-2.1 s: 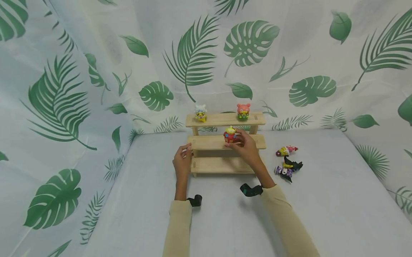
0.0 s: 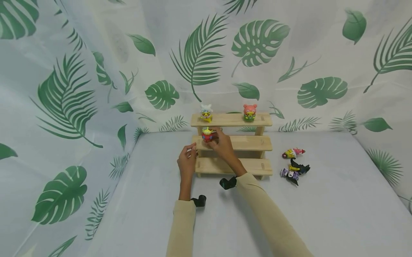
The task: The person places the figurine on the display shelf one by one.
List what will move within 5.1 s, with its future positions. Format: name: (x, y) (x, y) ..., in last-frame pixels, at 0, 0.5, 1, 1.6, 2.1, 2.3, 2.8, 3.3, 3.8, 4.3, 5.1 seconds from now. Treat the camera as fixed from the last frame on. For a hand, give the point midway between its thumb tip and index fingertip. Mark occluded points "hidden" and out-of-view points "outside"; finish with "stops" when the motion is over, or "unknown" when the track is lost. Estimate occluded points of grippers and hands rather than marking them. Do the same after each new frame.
right hand: (214, 135) (213, 138) (213, 139) (214, 139) (214, 139) (214, 139) (217, 140) (245, 143) (317, 156) (310, 165) (308, 164)

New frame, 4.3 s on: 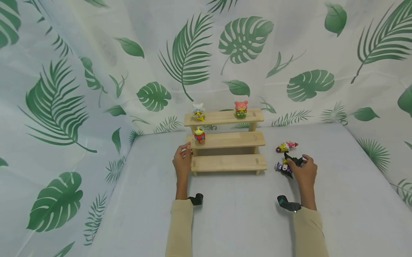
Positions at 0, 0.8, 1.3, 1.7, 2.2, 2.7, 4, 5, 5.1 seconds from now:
yellow figurine with black spiky hood: (294, 161) (296, 160) (303, 155) (311, 156) (309, 155) (308, 156) (275, 136) (247, 133) (246, 133)
right hand: (303, 158) (301, 157) (307, 151) (316, 151) (316, 151) (319, 151) (277, 138) (253, 135) (252, 136)

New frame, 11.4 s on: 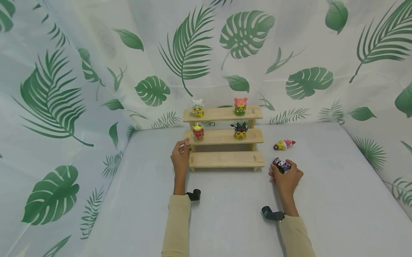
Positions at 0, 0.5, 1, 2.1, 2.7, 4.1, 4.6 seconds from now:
purple figurine with black ears: (281, 166) (282, 166) (281, 163) (286, 163) (280, 158) (243, 155) (223, 154)
right hand: (287, 163) (287, 164) (289, 161) (294, 157) (289, 155) (245, 157) (229, 158)

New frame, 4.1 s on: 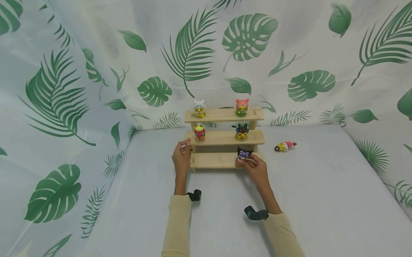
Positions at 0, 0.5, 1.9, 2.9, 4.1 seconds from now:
purple figurine with black ears: (244, 156) (224, 155) (203, 156) stops
right hand: (247, 158) (230, 158) (211, 158) stops

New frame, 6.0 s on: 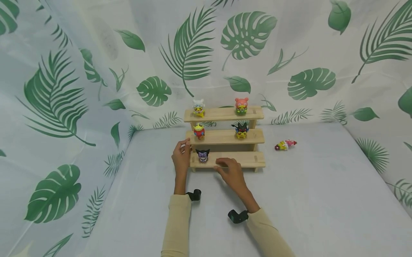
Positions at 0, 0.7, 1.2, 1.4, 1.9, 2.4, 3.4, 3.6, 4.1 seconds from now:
right hand: (222, 163) (289, 151) (296, 142) (295, 141) (294, 142) (295, 144) (297, 145) (297, 144) (292, 144)

